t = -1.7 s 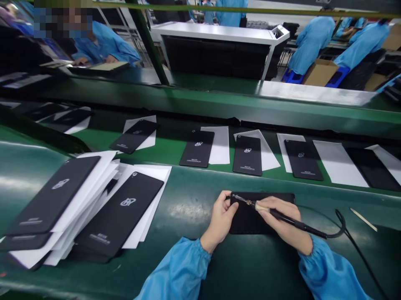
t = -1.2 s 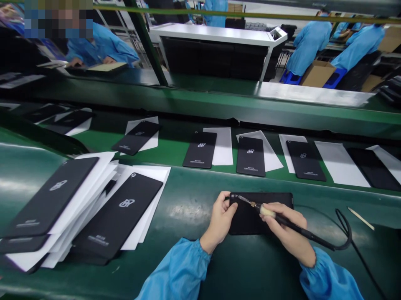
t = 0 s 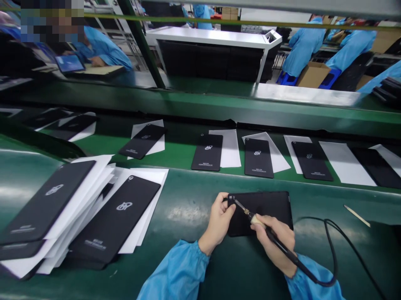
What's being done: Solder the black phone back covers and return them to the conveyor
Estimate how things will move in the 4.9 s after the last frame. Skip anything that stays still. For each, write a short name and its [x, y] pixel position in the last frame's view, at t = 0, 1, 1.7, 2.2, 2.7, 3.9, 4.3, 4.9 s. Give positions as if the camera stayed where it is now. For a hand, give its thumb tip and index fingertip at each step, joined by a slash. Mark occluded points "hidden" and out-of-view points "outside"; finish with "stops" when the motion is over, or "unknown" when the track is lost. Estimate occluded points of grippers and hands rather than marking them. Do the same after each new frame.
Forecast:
soldering iron: [266, 230] [274, 220] outside [356, 174] [293, 163] [304, 192] [296, 210] [270, 219]
black back cover: [259, 213] [258, 213] [361, 173] [392, 165] stops
black back cover: [312, 161] [312, 161] [312, 161] [356, 157] [291, 149] [271, 212] [259, 212] [258, 211]
left hand: [222, 206]/[216, 202] [221, 205]/[216, 201] [220, 199]/[216, 195] [221, 200]/[218, 198] [223, 203]/[219, 200] [216, 200]/[215, 193] [222, 205]/[218, 199] [221, 205]/[216, 200]
right hand: [241, 226]/[238, 219] [247, 221]/[243, 212] [350, 171]/[345, 170] [305, 169]/[315, 165] [257, 165]/[265, 161] [277, 189]/[271, 189] [266, 207]/[263, 197] [244, 220]/[237, 217]

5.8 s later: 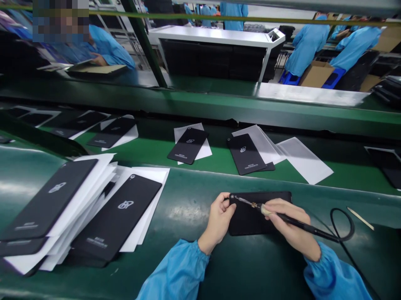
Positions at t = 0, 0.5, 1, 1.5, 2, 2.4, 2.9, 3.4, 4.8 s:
soldering iron: [279, 216] [274, 211] [273, 214] [276, 220] [273, 221] [269, 229] [292, 200] outside [306, 203]
black back cover: [259, 213] [258, 213] [259, 213] [260, 213] [261, 215] [264, 215] [270, 219] [353, 160] [363, 167]
black back cover: [246, 153] [246, 153] [246, 153] [246, 153] [246, 153] [246, 153] [246, 153] [246, 153] [269, 218]
right hand: [250, 216]/[244, 213] [246, 210]/[239, 207] [246, 214]/[239, 211] [248, 218]/[245, 214] [247, 216]/[243, 215] [244, 222]/[240, 220] [262, 200]/[257, 196] [342, 163]/[342, 162] [271, 201]/[265, 197]

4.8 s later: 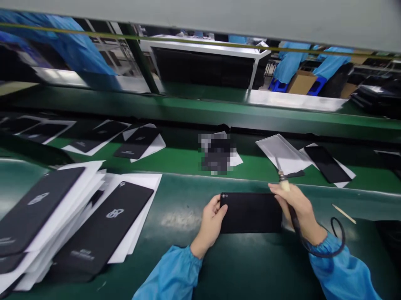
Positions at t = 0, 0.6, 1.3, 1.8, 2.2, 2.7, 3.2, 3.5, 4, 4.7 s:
soldering iron: [289, 200] [258, 230] [255, 226] [263, 219] [261, 215] [258, 212] [263, 215] [261, 213] [264, 220] [261, 224]
right hand: [259, 201]/[253, 197] [237, 234]/[225, 235] [234, 228]/[223, 232] [242, 224]/[233, 217] [238, 217]/[229, 212] [236, 215]/[227, 210] [238, 214]/[232, 211] [236, 213]/[230, 210] [243, 218]/[236, 216] [238, 220]/[231, 218]

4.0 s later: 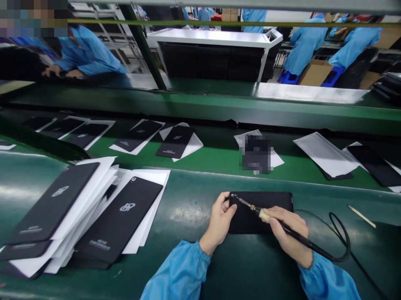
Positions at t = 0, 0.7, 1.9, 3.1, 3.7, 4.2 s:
soldering iron: [277, 222] [273, 225] [394, 161] outside [371, 223] [339, 173]
black back cover: [260, 212] [261, 213] [349, 162] [305, 175] [325, 169] [327, 153]
black back cover: [339, 176] [339, 176] hidden hidden [315, 184] [327, 165]
left hand: [223, 206]/[219, 199] [223, 206]/[219, 198] [219, 200]/[217, 196] [207, 199]/[207, 195] [206, 200]/[206, 196] [204, 201]/[204, 197]
right hand: [254, 218]/[247, 216] [248, 219]/[240, 217] [330, 155]/[333, 156] [342, 161]/[350, 160] [320, 201]/[312, 189] [300, 175]/[293, 162]

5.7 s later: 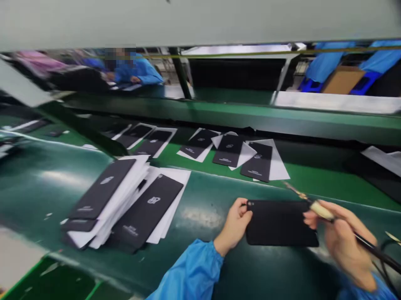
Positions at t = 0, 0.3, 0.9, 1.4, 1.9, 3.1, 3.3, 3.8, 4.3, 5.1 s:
soldering iron: hidden [310, 234] [295, 232] [300, 229] [296, 223] [297, 237] [296, 237] [302, 243] [357, 210] [320, 182]
black back cover: [281, 223] [279, 220] [277, 219] [278, 220] [278, 221] [282, 221] [282, 221] [283, 222] [318, 203] [374, 175]
black back cover: [258, 161] [258, 161] [258, 161] [258, 161] [258, 161] [258, 161] [258, 161] [258, 161] [258, 161] [330, 159]

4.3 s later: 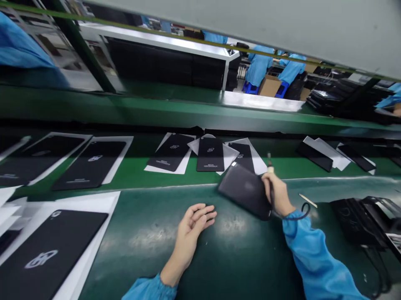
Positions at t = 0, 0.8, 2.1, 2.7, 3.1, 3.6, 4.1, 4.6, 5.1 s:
soldering iron: [271, 185] [251, 169] [247, 204] [233, 224] [232, 223] [235, 216] [233, 215] [231, 218] [237, 225]
black back cover: [246, 191] [272, 161] stops
black back cover: [242, 157] [248, 153] [219, 223] [221, 218] stops
left hand: [190, 215]/[189, 209] [190, 216]/[189, 213] [188, 222]/[182, 217] stops
right hand: [247, 180]/[243, 182] [226, 171]/[231, 168] [234, 212]/[227, 205] [212, 230]/[203, 229] [210, 228]/[201, 227] [214, 221]/[206, 220] [210, 220]/[201, 219] [209, 222]/[200, 223] [215, 231]/[211, 223]

